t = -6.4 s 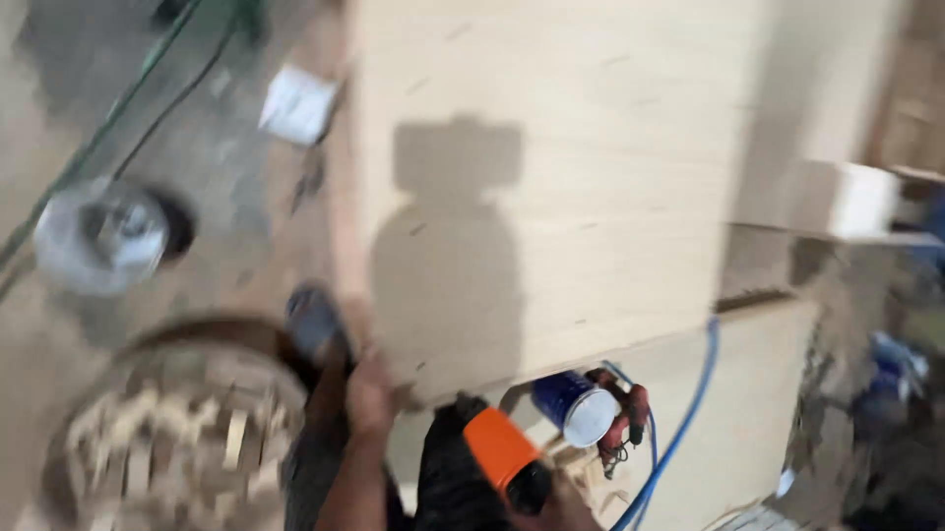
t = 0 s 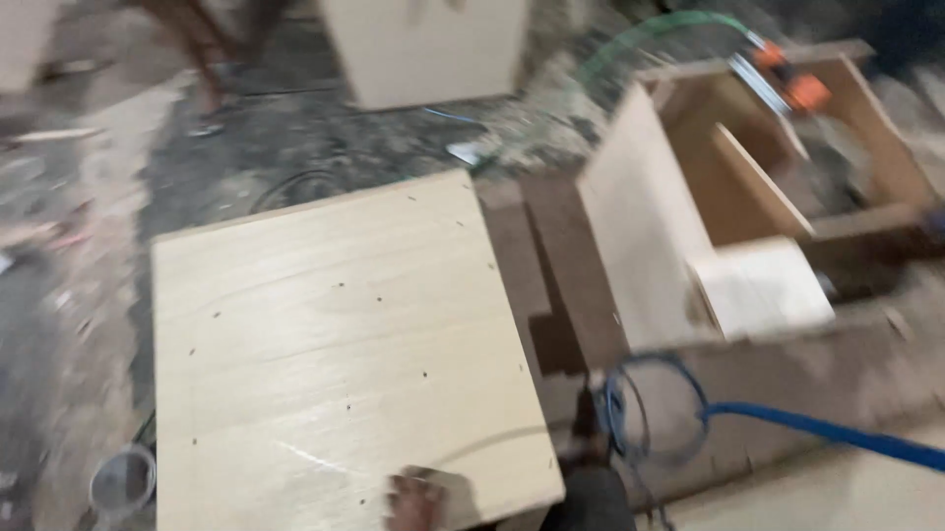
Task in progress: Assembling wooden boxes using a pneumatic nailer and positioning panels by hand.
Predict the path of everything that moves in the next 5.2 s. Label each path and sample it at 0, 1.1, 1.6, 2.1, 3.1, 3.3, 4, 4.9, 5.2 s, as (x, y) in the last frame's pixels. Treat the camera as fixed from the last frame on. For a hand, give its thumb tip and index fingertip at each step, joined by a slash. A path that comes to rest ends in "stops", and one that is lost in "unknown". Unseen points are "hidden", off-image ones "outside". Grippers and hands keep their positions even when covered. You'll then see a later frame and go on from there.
orange pneumatic nailer with blue hose: hidden hidden hidden hidden (182, 172) (177, 173) (182, 170) (195, 161) (204, 159)

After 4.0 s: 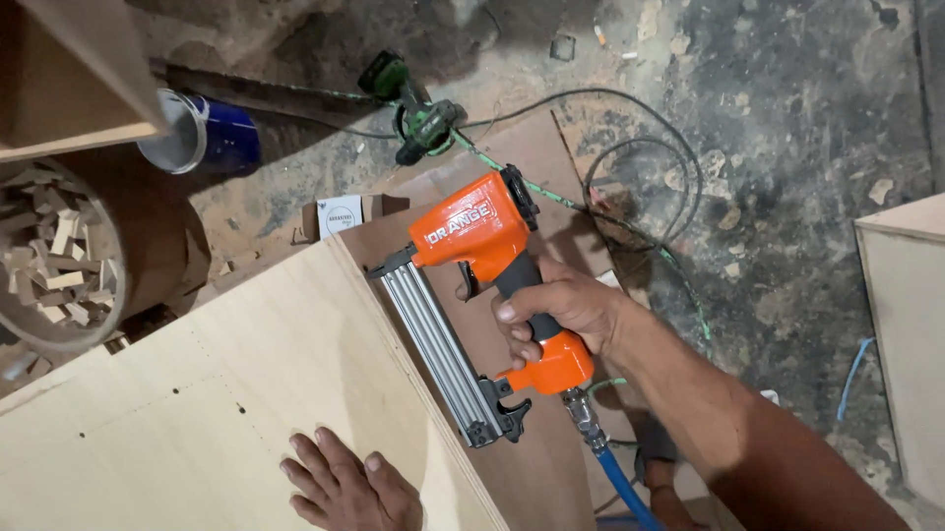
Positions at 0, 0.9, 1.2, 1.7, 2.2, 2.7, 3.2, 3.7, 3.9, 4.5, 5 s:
orange pneumatic nailer with blue hose: (481, 292) (510, 330) (520, 348) (540, 384) (560, 417) (575, 451) (591, 482) (608, 504) (614, 515) outside outside
left hand: (369, 458)/(317, 436) (374, 460)/(321, 436) (376, 459)/(322, 435) (377, 463)/(324, 437) (377, 464)/(327, 440) (377, 466)/(326, 440) (381, 465)/(329, 440) (383, 464)/(331, 440) (383, 463)/(333, 441) stops
right hand: (502, 319)/(478, 300) (529, 359)/(542, 362) (542, 380)/(552, 380) (564, 418)/(530, 396) (583, 454)/(573, 444) (600, 488)/(607, 489) (619, 525)/(627, 527) outside/(611, 529) outside/(608, 528) outside outside

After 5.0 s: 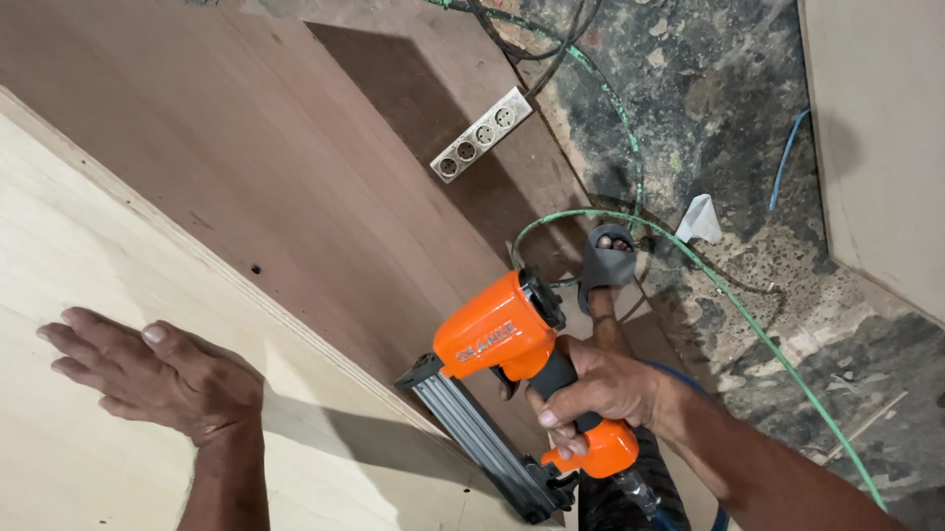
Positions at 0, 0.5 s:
orange pneumatic nailer with blue hose: (511, 383) (532, 410)
right hand: (544, 421)/(529, 411) (565, 443)/(528, 420)

